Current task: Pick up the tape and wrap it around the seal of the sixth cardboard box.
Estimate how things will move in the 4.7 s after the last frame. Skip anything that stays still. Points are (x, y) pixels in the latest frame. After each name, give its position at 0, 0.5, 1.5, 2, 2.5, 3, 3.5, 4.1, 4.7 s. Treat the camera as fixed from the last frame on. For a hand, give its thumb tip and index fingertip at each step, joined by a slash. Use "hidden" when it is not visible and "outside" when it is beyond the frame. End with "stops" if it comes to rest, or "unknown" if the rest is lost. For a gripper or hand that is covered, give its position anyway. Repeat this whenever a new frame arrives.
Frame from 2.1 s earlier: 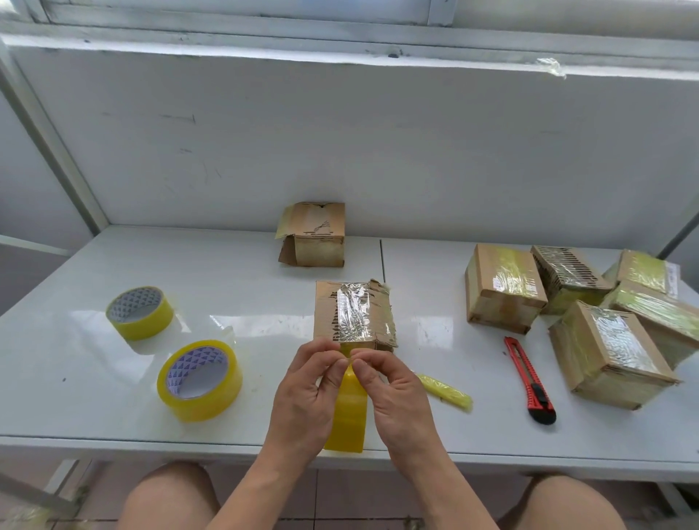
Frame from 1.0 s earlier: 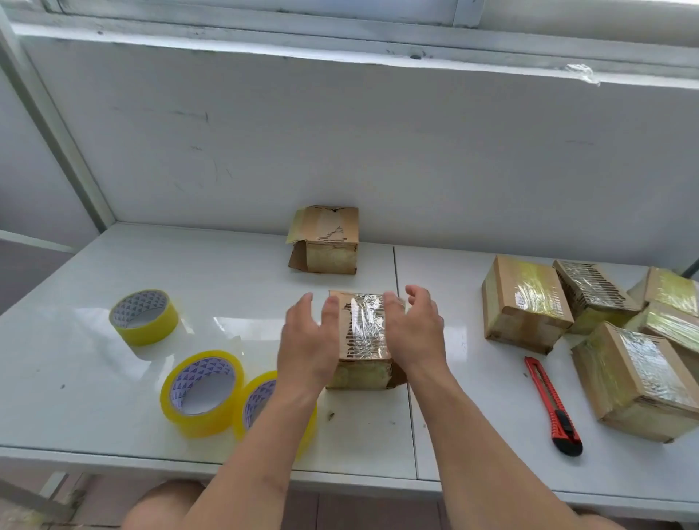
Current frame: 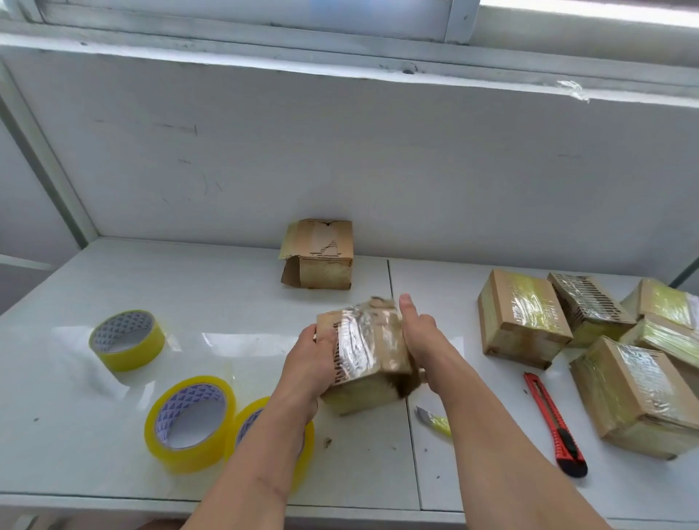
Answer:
yellow packing tape roll: (269, 439) (269, 439) (269, 439) (269, 439) (269, 439) (271, 437) (346, 357) (391, 348) (374, 342)
small taped cardboard box: (367, 356) (363, 368) (358, 375) (362, 376) (363, 386) (355, 391) (370, 465) (370, 465) (358, 389)
left hand: (328, 323)/(330, 327) (337, 285)/(339, 311) (353, 305)/(345, 322) (351, 305)/(350, 324) (312, 318)/(314, 334) (282, 404)/(296, 397) (335, 323)/(341, 305) (374, 275)/(376, 290) (348, 293)/(347, 303)
right hand: (401, 288)/(412, 317) (388, 311)/(369, 335) (353, 362)/(370, 345) (353, 368)/(374, 347) (364, 345)/(384, 327) (367, 349)/(369, 333) (355, 350)/(344, 366) (392, 310)/(386, 333) (367, 308)/(367, 330)

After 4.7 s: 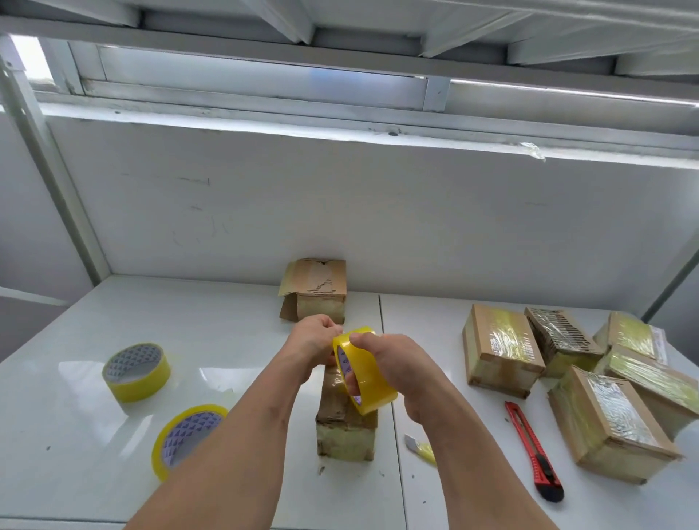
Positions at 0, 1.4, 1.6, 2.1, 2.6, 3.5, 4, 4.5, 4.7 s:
yellow packing tape roll: (364, 372) (358, 391) (360, 391) (356, 390) (367, 410) (394, 465) (406, 529) outside outside
small taped cardboard box: (346, 410) (353, 432) (354, 434) (356, 439) (358, 448) (353, 451) (365, 451) (376, 459) (382, 467)
left hand: (341, 326)/(340, 336) (325, 348)/(326, 353) (325, 367)/(329, 370) (340, 379)/(342, 381) (353, 380)/(355, 385) (388, 370)/(363, 393) (389, 367)/(361, 383) (391, 372)/(359, 359) (390, 376)/(367, 374)
right hand: (356, 340)/(356, 360) (338, 347)/(352, 373) (341, 347)/(355, 369) (342, 342)/(348, 375) (352, 363)/(357, 386) (377, 414)/(373, 432) (387, 466)/(388, 491) (390, 492)/(397, 520) (387, 499)/(393, 526)

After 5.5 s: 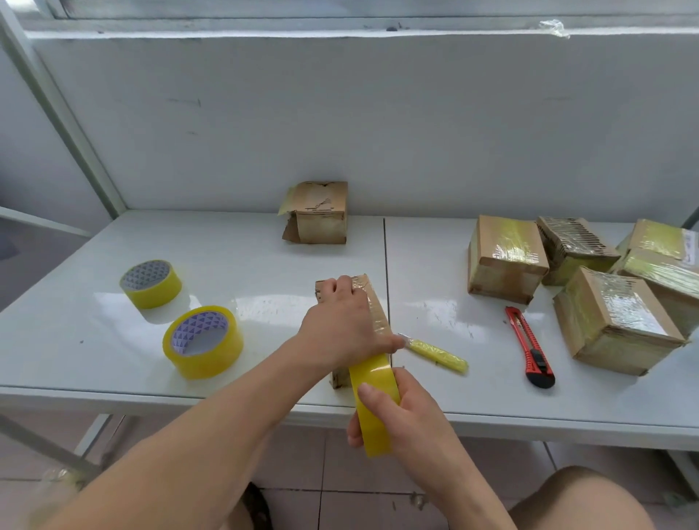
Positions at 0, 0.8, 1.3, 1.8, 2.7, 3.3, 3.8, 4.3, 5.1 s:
yellow packing tape roll: (375, 405) (371, 400) (369, 389) (362, 363) (360, 362) (369, 379) (365, 368) (365, 369) (371, 398)
small taped cardboard box: (352, 325) (352, 328) (353, 301) (352, 302) (349, 295) (350, 296) (354, 310) (355, 313) (351, 314)
left hand: (407, 338)/(360, 293) (393, 304)/(367, 306) (390, 267)/(361, 284) (379, 249)/(352, 255) (381, 269)/(352, 257) (379, 255)/(343, 262) (373, 251)/(349, 251) (383, 269)/(350, 263) (388, 293)/(355, 294)
right hand: (361, 385)/(360, 387) (354, 360)/(356, 377) (354, 341)/(361, 369) (345, 324)/(351, 343) (345, 325)/(349, 349) (355, 338)/(357, 363) (348, 327)/(354, 349) (351, 347)/(356, 355) (352, 361)/(363, 383)

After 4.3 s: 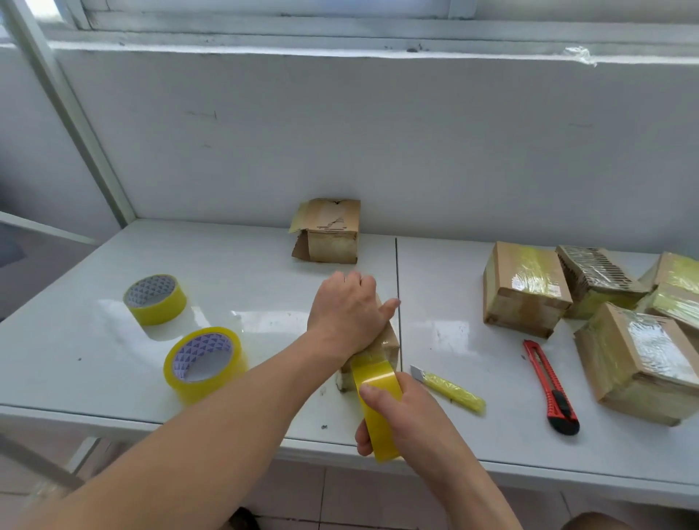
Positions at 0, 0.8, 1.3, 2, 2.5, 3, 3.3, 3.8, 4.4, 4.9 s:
yellow packing tape roll: (378, 410) (384, 445) (388, 421) (385, 405) (373, 376) (372, 372) (376, 387) (377, 413) stops
small taped cardboard box: (366, 342) (362, 344) (364, 330) (360, 323) (361, 322) (356, 315) (352, 318) (351, 327) (351, 335) (356, 337)
left hand: (397, 297)/(362, 288) (404, 326)/(368, 324) (405, 304)/(373, 313) (382, 270)/(357, 290) (404, 279)/(366, 268) (395, 297)/(368, 268) (386, 282)/(354, 286) (386, 290)/(354, 295) (384, 276)/(343, 298) (387, 297)/(346, 285)
right hand: (364, 384)/(368, 392) (366, 403)/(376, 425) (371, 381)/(380, 407) (368, 358)/(376, 388) (360, 337)/(365, 358) (359, 343)/(362, 361) (364, 346)/(366, 373) (362, 363)/(369, 395) stops

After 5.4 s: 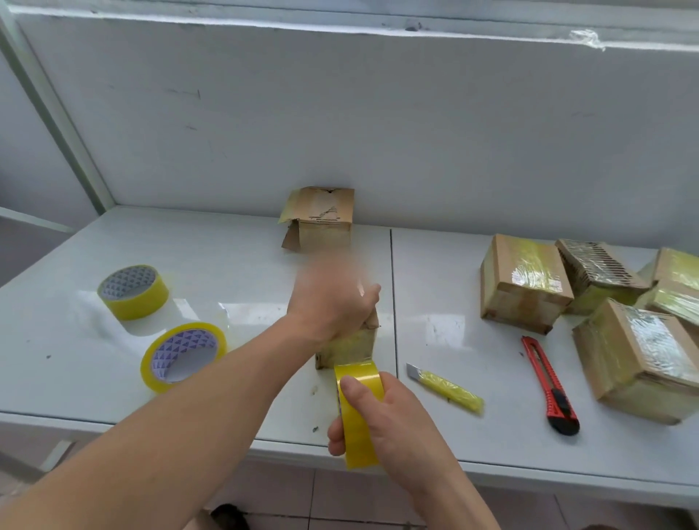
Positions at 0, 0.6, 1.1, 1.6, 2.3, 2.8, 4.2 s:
small taped cardboard box: (347, 328) (349, 310) stops
yellow utility knife: (447, 389) (447, 389) (428, 383) (432, 364) (384, 346) (435, 388) (435, 388)
left hand: (375, 280)/(350, 274) (347, 266)/(335, 262) (341, 356)/(350, 370) (356, 357)/(357, 367) (353, 352)/(359, 352) (360, 351)/(362, 353) (331, 353)/(335, 359)
right hand: (346, 374)/(347, 390) (370, 342)/(348, 373) (430, 388)/(426, 368) (434, 364)/(434, 362) (374, 334)/(369, 330) (404, 320)/(397, 301) (350, 361)/(350, 344)

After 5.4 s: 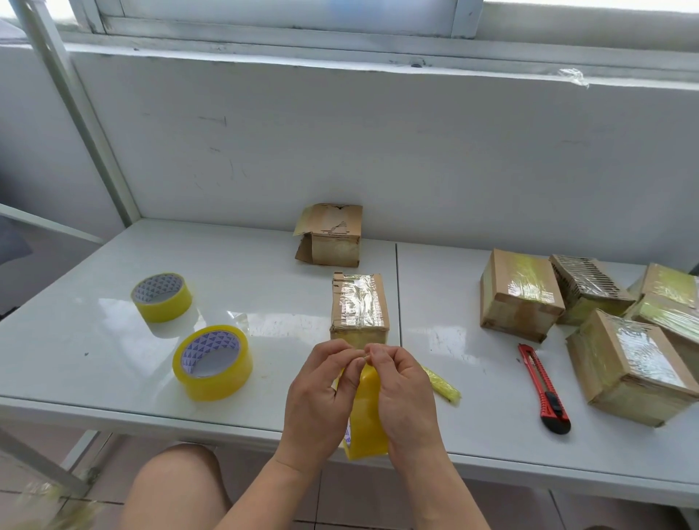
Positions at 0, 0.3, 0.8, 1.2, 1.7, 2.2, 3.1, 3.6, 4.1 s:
yellow packing tape roll: (365, 412) (365, 410) (362, 410) (356, 407) (259, 380) (267, 380) (279, 381) stops
small taped cardboard box: (359, 310) (359, 310) (359, 310) (359, 310) (359, 310) (358, 321) (350, 339) (349, 345) (362, 329)
left hand: (356, 357)/(363, 352) (354, 352)/(357, 358) (351, 349)/(355, 355) (360, 373)/(349, 359) (319, 374)/(313, 342) (366, 265)/(349, 290) (380, 271)/(357, 288) (379, 276)/(356, 299) (367, 259)/(362, 287)
right hand: (373, 345)/(361, 352) (376, 343)/(364, 350) (368, 351)/(359, 354) (368, 344)/(360, 339) (403, 310)/(393, 314) (376, 292)/(371, 313) (386, 315)/(376, 334) (381, 313)/(370, 333) (399, 316)/(383, 341)

